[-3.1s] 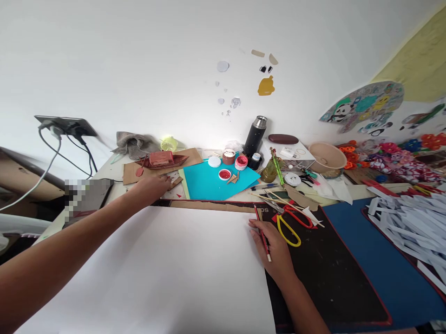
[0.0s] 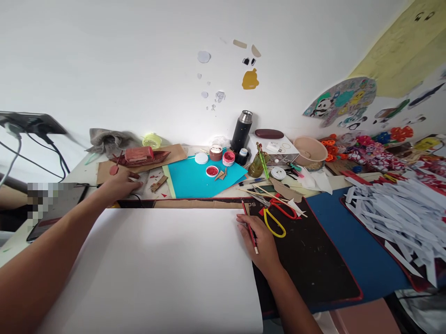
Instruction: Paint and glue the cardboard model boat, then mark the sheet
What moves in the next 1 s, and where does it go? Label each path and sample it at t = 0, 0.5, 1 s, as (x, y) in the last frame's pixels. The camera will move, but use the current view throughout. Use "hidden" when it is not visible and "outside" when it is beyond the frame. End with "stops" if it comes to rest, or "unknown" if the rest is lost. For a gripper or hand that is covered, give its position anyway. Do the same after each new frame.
clear plastic ruler: hidden (139, 182) (156, 196)

